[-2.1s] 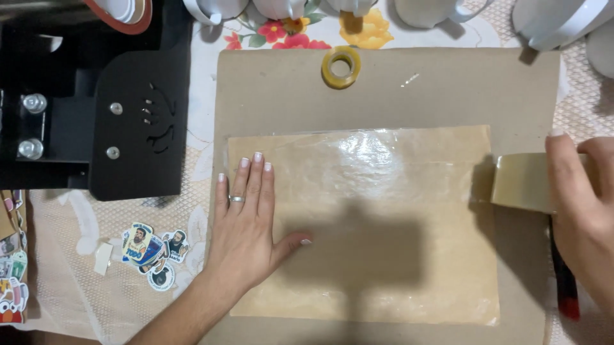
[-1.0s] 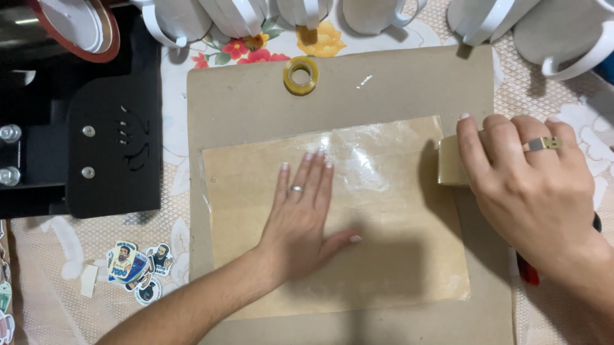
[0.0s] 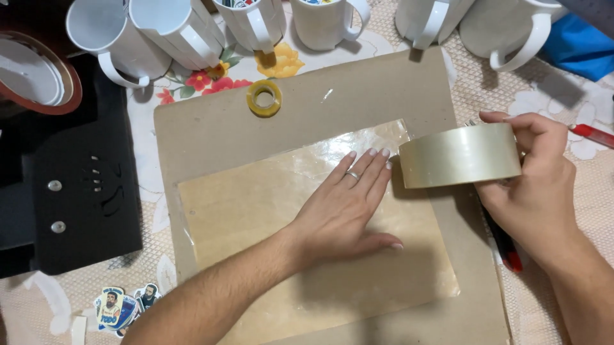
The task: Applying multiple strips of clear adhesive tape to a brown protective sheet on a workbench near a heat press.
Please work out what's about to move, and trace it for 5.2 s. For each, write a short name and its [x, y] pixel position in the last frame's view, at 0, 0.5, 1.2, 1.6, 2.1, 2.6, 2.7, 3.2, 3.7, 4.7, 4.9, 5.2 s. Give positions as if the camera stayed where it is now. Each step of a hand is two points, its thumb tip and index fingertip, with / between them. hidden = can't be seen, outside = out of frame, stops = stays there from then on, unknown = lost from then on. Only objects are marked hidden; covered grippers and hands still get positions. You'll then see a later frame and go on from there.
large roll of clear packing tape: [460, 155] [468, 155] [499, 145] [503, 142] stops
black and red utility knife: [501, 233] [501, 233] [501, 233] [501, 233] [505, 209] [506, 216] [508, 216] [509, 231] [485, 248] [429, 180] [432, 175] [430, 170]
left hand: [402, 247]/[387, 167] [404, 252]/[402, 164] [408, 245]/[413, 167] [411, 251]/[415, 168] [413, 249]/[425, 174] [414, 258]/[425, 173] [414, 258]/[420, 166] [414, 253]/[418, 166] stops
right hand: [477, 169]/[513, 126] [502, 167]/[503, 112] [541, 151]/[540, 98] [544, 156]/[544, 96] [495, 233]/[520, 216] [494, 233]/[512, 222] [500, 239]/[522, 211] [519, 259]/[528, 243] [490, 294]/[501, 240] [441, 215]/[434, 180] stops

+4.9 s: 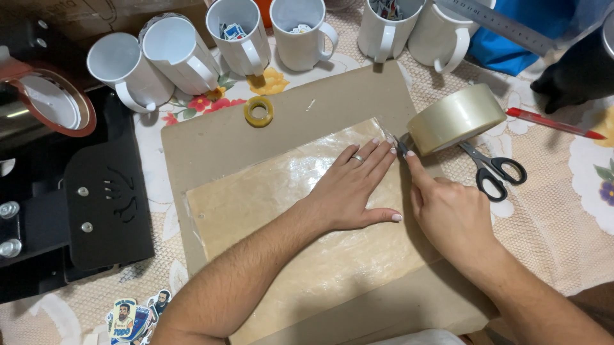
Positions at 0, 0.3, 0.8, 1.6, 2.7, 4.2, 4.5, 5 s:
large roll of clear packing tape: [457, 119] [457, 119] [457, 119] [451, 120] [482, 101] [433, 166] [425, 172] [380, 186]
black and red utility knife: [405, 155] [404, 153] [414, 171] [464, 113] [526, 81] [471, 175] [459, 179] [470, 149]
left hand: [402, 221]/[392, 154] [402, 220]/[393, 153] [400, 219]/[394, 152] [407, 217]/[392, 150] [281, 226]/[228, 194] [361, 188]/[373, 189] [363, 191]/[361, 196] [330, 194]/[330, 198]
right hand: [421, 187]/[410, 161] [419, 187]/[409, 161] [429, 212]/[425, 177] [471, 134]/[482, 108] [513, 105]/[528, 105] [470, 153]/[487, 163] [460, 163]/[475, 168] [462, 174]/[462, 147]

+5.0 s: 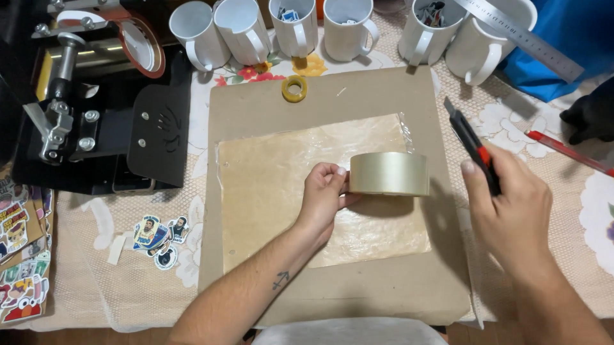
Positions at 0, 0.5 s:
black and red utility knife: [474, 147] [437, 140]
right hand: [463, 169]/[469, 146] [405, 204]/[419, 147]

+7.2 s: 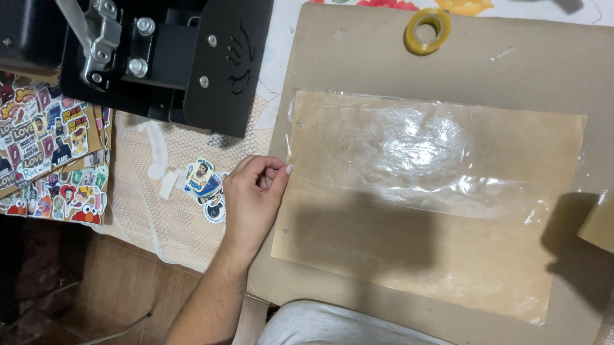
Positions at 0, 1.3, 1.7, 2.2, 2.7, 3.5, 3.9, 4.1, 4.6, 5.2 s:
black and red utility knife: hidden outside outside outside outside outside outside outside outside [589, 257]
left hand: [286, 167]/[282, 169] [377, 250]/[357, 170] [423, 252]/[397, 162] [490, 276]/[486, 176] [504, 290]/[551, 207] [516, 294]/[569, 213] [516, 289]/[574, 227] [515, 287]/[570, 227] [513, 286]/[573, 227] [513, 285]/[569, 222]

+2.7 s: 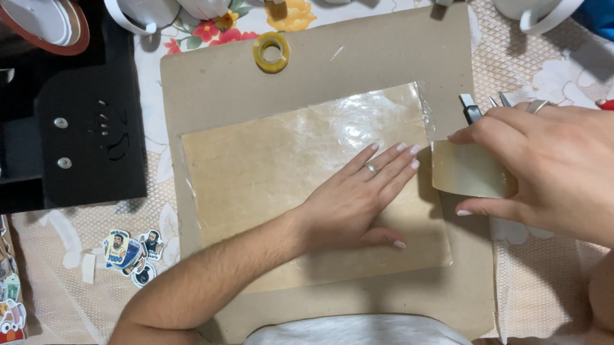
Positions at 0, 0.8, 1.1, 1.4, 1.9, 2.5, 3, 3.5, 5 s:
large roll of clear packing tape: [472, 170] [533, 155] [527, 142] [527, 142] [527, 142] [527, 142] [527, 142] [527, 142] [552, 226]
black and red utility knife: [471, 110] [471, 110] [471, 110] [533, 154] [591, 168] [455, 195] [448, 179] [462, 211] outside
left hand: [406, 248]/[414, 164] [410, 248]/[428, 165] [415, 244]/[438, 174] [415, 242]/[437, 175] [414, 241]/[437, 174] [413, 240]/[433, 172] [411, 238]/[431, 171] [411, 238]/[430, 172] [391, 187]/[438, 186]
right hand: [458, 212]/[464, 139] [544, 174]/[523, 110] [547, 183]/[613, 94] [540, 176]/[576, 155] [591, 182]/outside [467, 233]/[476, 216] [455, 218]/[459, 196] [470, 248]/[472, 234] outside

